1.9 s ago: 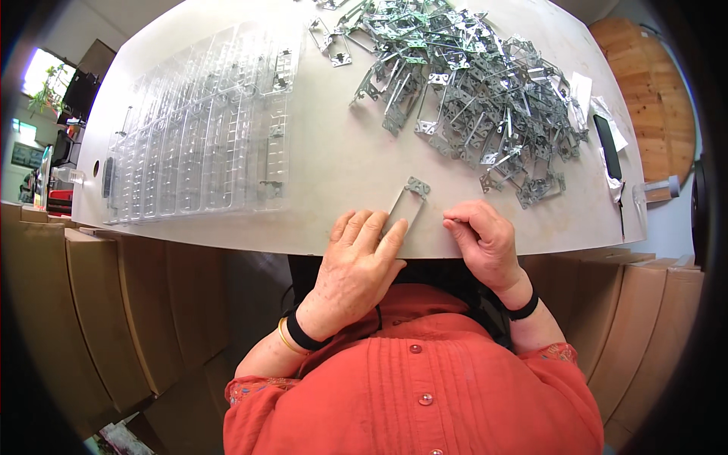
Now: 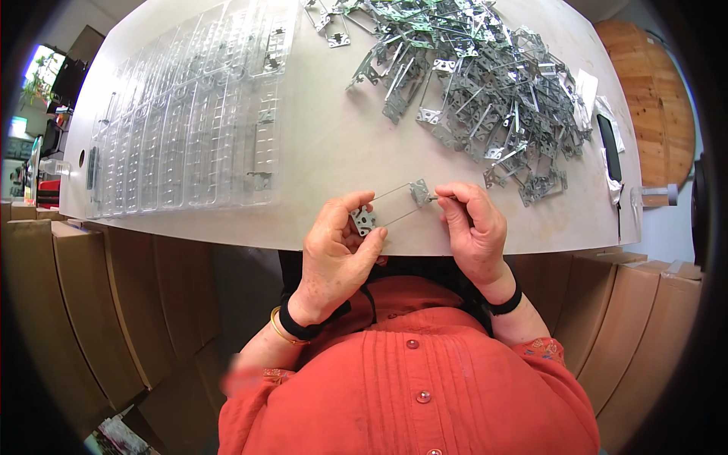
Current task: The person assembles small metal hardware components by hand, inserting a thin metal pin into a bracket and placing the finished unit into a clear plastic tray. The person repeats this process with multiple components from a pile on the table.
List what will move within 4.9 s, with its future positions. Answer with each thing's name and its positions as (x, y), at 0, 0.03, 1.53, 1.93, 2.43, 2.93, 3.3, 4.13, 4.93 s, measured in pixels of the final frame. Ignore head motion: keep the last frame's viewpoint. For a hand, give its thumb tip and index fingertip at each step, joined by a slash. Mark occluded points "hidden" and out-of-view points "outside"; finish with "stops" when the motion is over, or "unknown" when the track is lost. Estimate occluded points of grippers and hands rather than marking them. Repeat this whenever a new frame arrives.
rectangular metal bracket: (392, 207) (392, 207) (400, 206) (401, 203) (400, 206) (403, 213) (402, 217) (403, 217) (409, 218)
thin metal pin: (438, 198) (438, 198) (440, 199) (443, 194) (445, 192) (454, 192) (447, 193) (440, 195) hidden
left hand: (376, 233)/(368, 195) (376, 233)/(368, 195) (384, 228)/(378, 196) (393, 225)/(383, 191) (392, 226)/(383, 190) (384, 234)/(385, 199) (386, 240)/(385, 205) (386, 240)/(385, 205) (394, 240)/(394, 200)
right hand: (442, 201)/(443, 190) (442, 201)/(443, 190) (446, 198)/(447, 195) (455, 195)/(449, 191) (454, 195)/(450, 190) (458, 193)/(455, 187) (448, 196)/(448, 190) (443, 197)/(445, 190) (460, 200)/(456, 198)

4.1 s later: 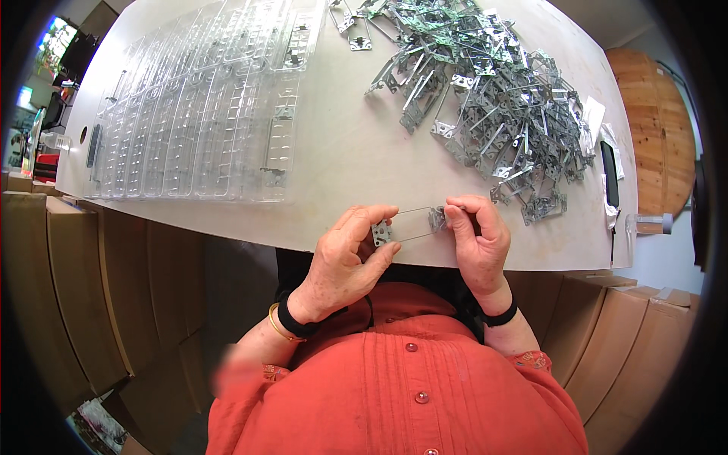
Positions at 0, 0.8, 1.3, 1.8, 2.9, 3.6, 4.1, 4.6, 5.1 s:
rectangular metal bracket: (409, 225) (415, 227) (419, 230) (421, 228) (407, 210) (412, 215) (413, 209) (408, 212) (418, 220)
thin metal pin: (447, 207) hidden hidden hidden (443, 227) (433, 232) (444, 215) (441, 215) (460, 213)
left hand: (391, 247)/(393, 212) (398, 247)/(402, 209) (400, 250)/(405, 211) (401, 251)/(407, 211) (389, 219)/(371, 175) (401, 207)/(393, 174) (396, 211)/(405, 187) (412, 225)/(405, 190) (408, 236)/(411, 197)
right hand: (449, 210)/(451, 203) (464, 214)/(460, 211) (464, 228)/(460, 217) (461, 229)/(464, 218) (444, 230)/(448, 222) (435, 234)/(437, 226) (444, 220)/(444, 209) (442, 218)/(442, 205) (460, 217)/(463, 209)

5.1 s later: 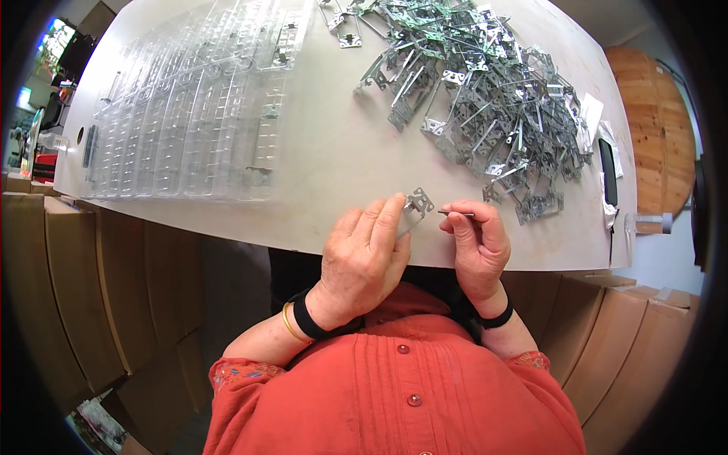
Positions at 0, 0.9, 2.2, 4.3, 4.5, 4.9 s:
rectangular metal bracket: (407, 220) (411, 222) (417, 228) (421, 235) stops
left hand: (397, 235)/(399, 196) (400, 238)/(407, 206) (403, 245)/(412, 213) (409, 251)/(418, 215) stops

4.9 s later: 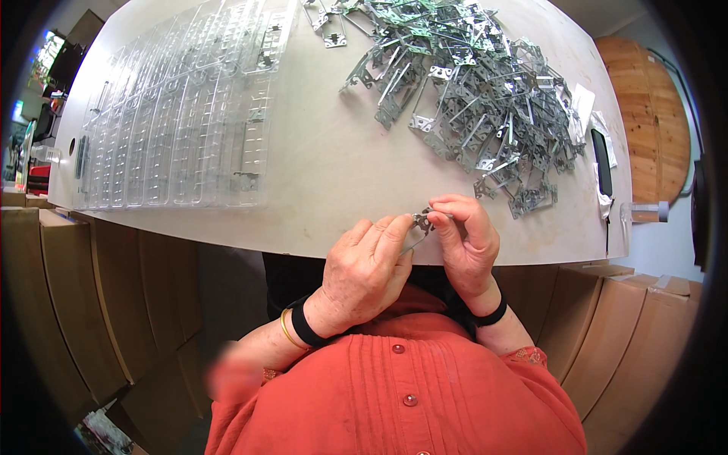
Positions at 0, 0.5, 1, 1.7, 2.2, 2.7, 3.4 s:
rectangular metal bracket: (413, 234) (413, 234) (412, 222) (427, 209) (379, 204) (384, 212) (326, 191)
thin metal pin: (435, 209) (432, 212) (441, 210) (449, 208) (447, 208) (451, 206) (454, 195)
left hand: (402, 250)/(410, 216) (402, 248)/(410, 217) (400, 236)/(406, 204) (416, 214)/(433, 170) (371, 233)/(359, 193) (364, 240)/(359, 217) (323, 218)/(306, 214)
right hand: (430, 215)/(438, 208) (431, 220)/(439, 213) (443, 211)/(444, 205) (455, 207)/(454, 199) (455, 206)/(453, 200) (455, 204)/(453, 199) (466, 187)/(461, 190)

